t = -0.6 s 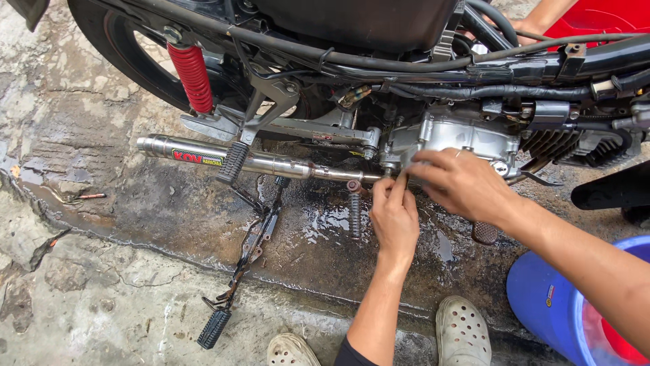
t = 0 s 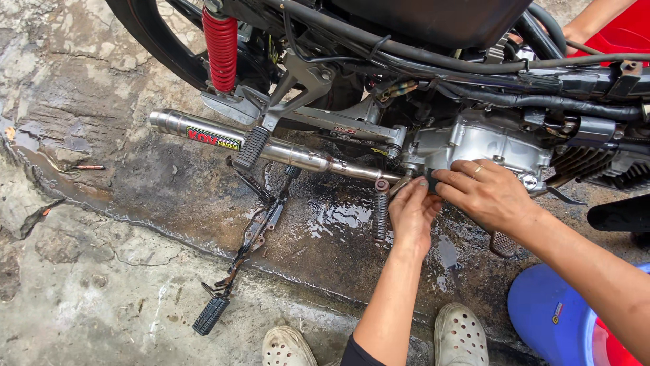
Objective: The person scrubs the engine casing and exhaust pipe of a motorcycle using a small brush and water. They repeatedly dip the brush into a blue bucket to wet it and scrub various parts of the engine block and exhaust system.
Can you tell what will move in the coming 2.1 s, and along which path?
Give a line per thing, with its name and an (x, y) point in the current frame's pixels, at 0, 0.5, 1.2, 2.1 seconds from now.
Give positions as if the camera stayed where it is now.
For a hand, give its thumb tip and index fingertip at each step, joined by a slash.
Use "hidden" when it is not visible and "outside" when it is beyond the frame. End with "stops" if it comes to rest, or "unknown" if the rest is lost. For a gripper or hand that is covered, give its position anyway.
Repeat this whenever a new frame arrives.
small dark scrubbing pad: (432, 182) (437, 167) (436, 154) (445, 157)
left hand: (425, 184)/(426, 178) (425, 172)/(424, 167) (423, 183)/(425, 165) (430, 185)/(432, 164)
right hand: (447, 187)/(440, 185) (470, 206)/(428, 169) (462, 197)/(432, 157) (449, 190)/(435, 154)

